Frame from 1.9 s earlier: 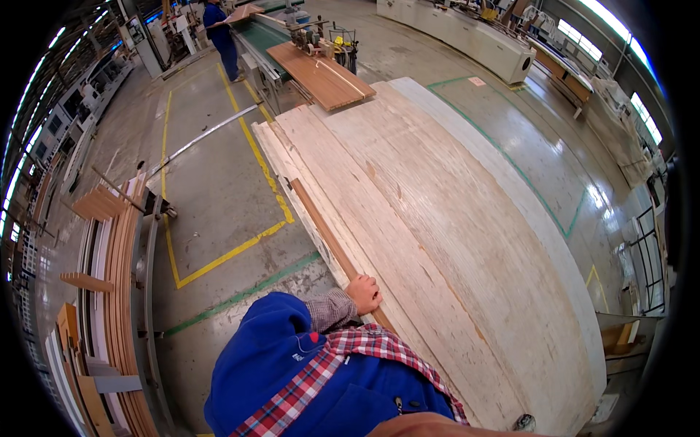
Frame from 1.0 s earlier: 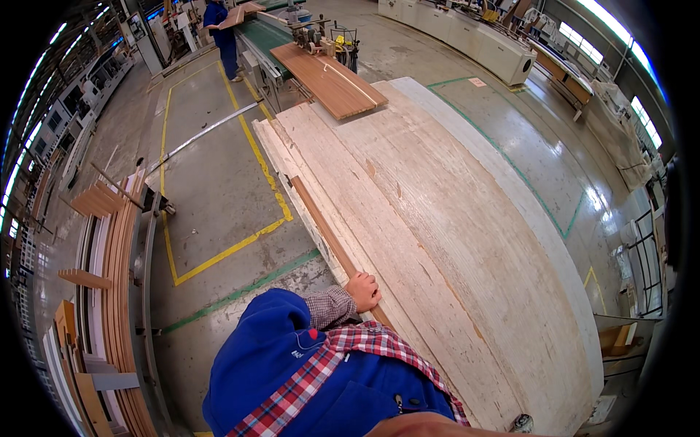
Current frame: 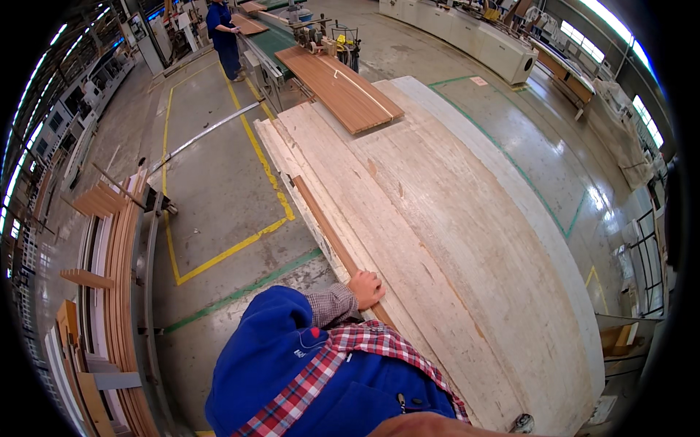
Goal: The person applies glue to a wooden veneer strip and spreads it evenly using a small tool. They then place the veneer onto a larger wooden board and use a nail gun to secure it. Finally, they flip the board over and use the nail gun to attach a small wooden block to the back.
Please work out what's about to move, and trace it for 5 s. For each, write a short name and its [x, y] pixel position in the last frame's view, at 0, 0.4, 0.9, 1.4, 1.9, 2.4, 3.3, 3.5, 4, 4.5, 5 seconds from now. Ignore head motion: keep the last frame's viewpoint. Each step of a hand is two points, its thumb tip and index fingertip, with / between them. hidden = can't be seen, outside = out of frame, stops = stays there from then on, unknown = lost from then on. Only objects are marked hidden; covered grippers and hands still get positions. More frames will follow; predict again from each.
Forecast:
brown wood-grain veneer board: [337, 86] [337, 86] [337, 86] [337, 86] [337, 86] [337, 86] [337, 86] [337, 86] [354, 74] [352, 109] [295, 179]
left hand: [382, 289]/[376, 288] [342, 136]/[331, 127] [365, 212]/[361, 208] [375, 270]/[373, 262] [372, 269]/[369, 261] [365, 267]/[361, 261] [378, 170]/[358, 166] [381, 167]/[364, 164] [382, 172]/[368, 170] [372, 207]/[365, 211] [340, 265]/[341, 268]
right hand: [422, 371]/[431, 365] [424, 369]/[433, 363] [424, 370]/[432, 365] [427, 373]/[435, 368] [429, 379]/[436, 375] [429, 380]/[436, 375] [441, 175]/[450, 174] [441, 169]/[448, 171] [448, 175]/[454, 174] [447, 188]/[458, 191] [406, 243]/[423, 245]

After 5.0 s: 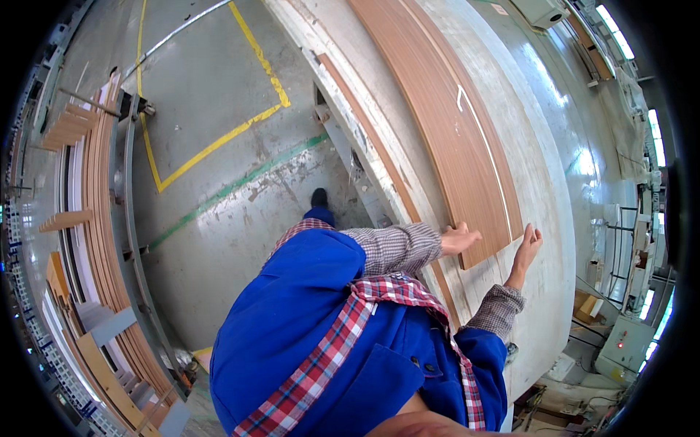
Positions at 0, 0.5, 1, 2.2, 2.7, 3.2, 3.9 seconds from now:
brown wood-grain veneer board: [454, 115] [471, 134] stops
small gray scraper piece: hidden hidden hidden [435, 183] [432, 180] [335, 238] [454, 204]
left hand: [474, 239]/[464, 235] [371, 274]/[367, 273] [305, 280]/[292, 269] [314, 283]/[299, 273] [304, 276]/[289, 268] [333, 243]/[331, 229] [451, 198]/[444, 191]
right hand: [528, 227]/[533, 228] [397, 271]/[400, 264] [377, 273]/[384, 270] [421, 212]/[432, 210] [431, 192]/[436, 191] [343, 238]/[343, 234] [462, 192]/[453, 195]

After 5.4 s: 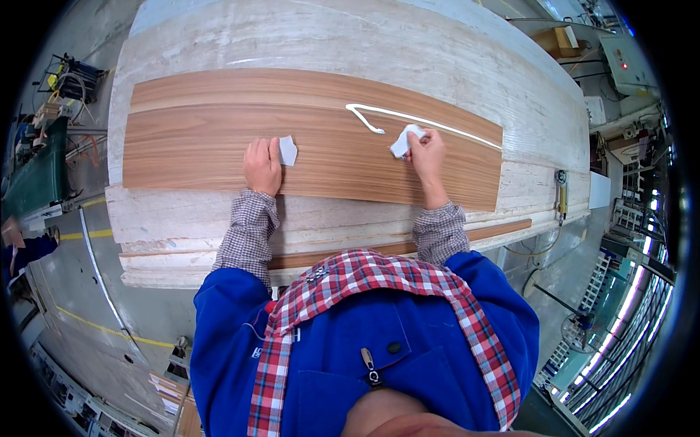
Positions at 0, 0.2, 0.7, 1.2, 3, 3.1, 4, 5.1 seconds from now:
brown wood-grain veneer board: [317, 133] [317, 133] [317, 133] [317, 133] [317, 133] [317, 133] [317, 133] [363, 153]
small gray scraper piece: [406, 140] [412, 140] [398, 133] [386, 127] [274, 100] [276, 99] [333, 59] [473, 168]
small gray jagged scraper piece: [288, 151] [287, 149] [288, 148] [288, 148] [287, 147] [286, 147] [186, 123] [188, 214]
left hand: [276, 142]/[273, 148] [275, 139]/[272, 145] [275, 139]/[273, 144] [275, 139]/[272, 145] [272, 139]/[271, 147] [273, 139]/[272, 147] [173, 129]/[176, 129] [175, 215]/[173, 221]
right hand: [409, 134]/[417, 135] [414, 138]/[420, 137] [399, 132]/[398, 135] [388, 127]/[389, 131] [279, 106]/[280, 101] [278, 106]/[279, 101] [331, 59]/[335, 67] [470, 169]/[472, 171]

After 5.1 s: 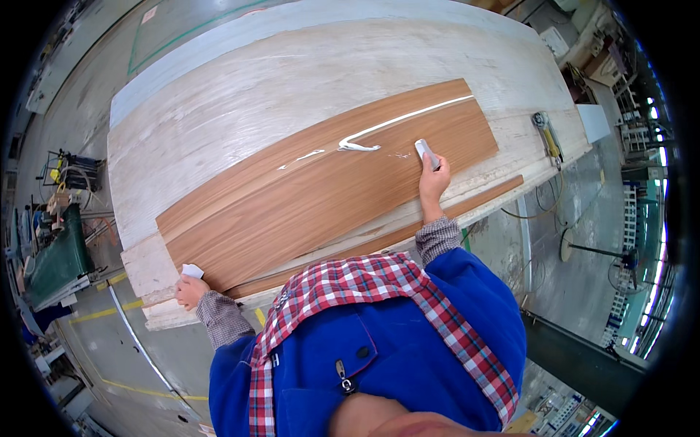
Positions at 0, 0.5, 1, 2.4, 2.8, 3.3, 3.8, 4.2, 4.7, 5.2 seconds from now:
small gray scraper piece: [427, 153] [427, 153] [409, 152] [359, 141] [344, 142] [300, 153] [282, 169] [270, 169] [303, 139] [307, 146]
small gray jagged scraper piece: [192, 272] [271, 231] [273, 230] [275, 230] stops
left hand: [181, 274]/[182, 280] [260, 227]/[259, 227] [261, 226]/[260, 227] [263, 226]/[262, 227] stops
right hand: [425, 155]/[430, 157] [428, 156]/[431, 154] [409, 154]/[413, 153] [359, 142]/[366, 141] [343, 144]/[349, 142] [312, 151]/[305, 148] [295, 171]/[287, 168] [279, 163]/[275, 162] [308, 142]/[306, 136] [303, 146]/[310, 140]

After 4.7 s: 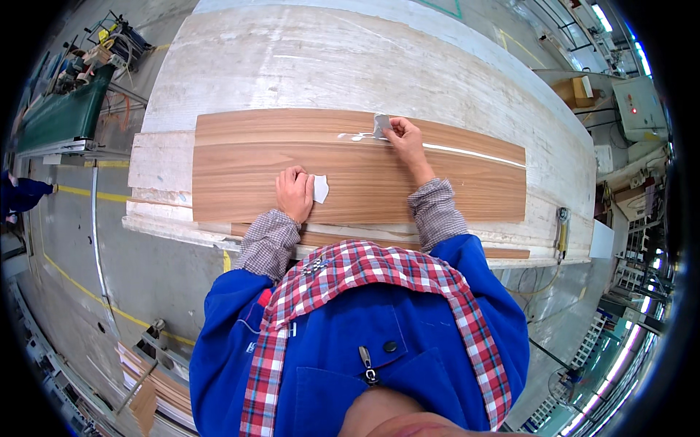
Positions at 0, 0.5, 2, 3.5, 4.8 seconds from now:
small gray scraper piece: [382, 126] [383, 132] [422, 145] [416, 148] [312, 135]
right hand: [385, 130]/[385, 123] [380, 131]/[388, 130] [414, 145]/[418, 142] [412, 147]/[416, 146] [322, 133]/[323, 132]

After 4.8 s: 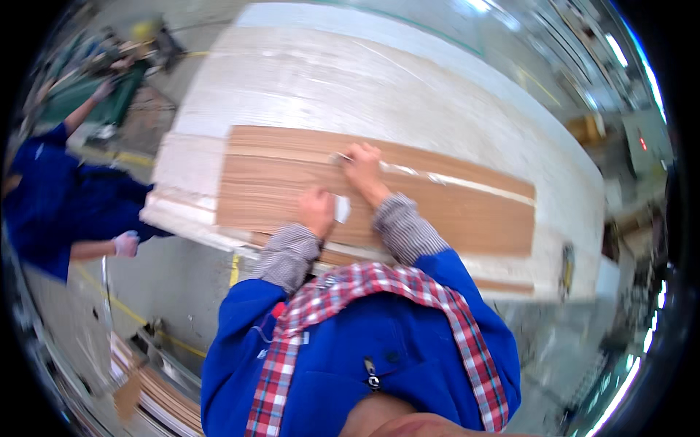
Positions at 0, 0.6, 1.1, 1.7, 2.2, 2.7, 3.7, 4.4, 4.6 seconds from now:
small gray scraper piece: [341, 158] [402, 161] [434, 205] [435, 207] [394, 203] [315, 165] [187, 103] [157, 86] [167, 77]
small gray jagged scraper piece: [341, 209] [347, 206] [345, 206] [348, 204] [299, 189] [216, 194] [135, 151] [136, 156] [130, 161]
left hand: [334, 201]/[332, 200] [341, 196]/[336, 197] [340, 196]/[335, 196] [341, 195]/[336, 193] [293, 194]/[296, 190] [210, 203]/[208, 194] [129, 155]/[131, 149] [130, 159]/[135, 157] [125, 162]/[130, 164]
right hand: [351, 158]/[351, 158] [393, 159]/[396, 156] [433, 204]/[434, 199] [432, 206]/[431, 201] [391, 204]/[390, 199] [313, 171]/[311, 170] [186, 107]/[187, 107] [156, 88]/[161, 87] [166, 80]/[170, 80]

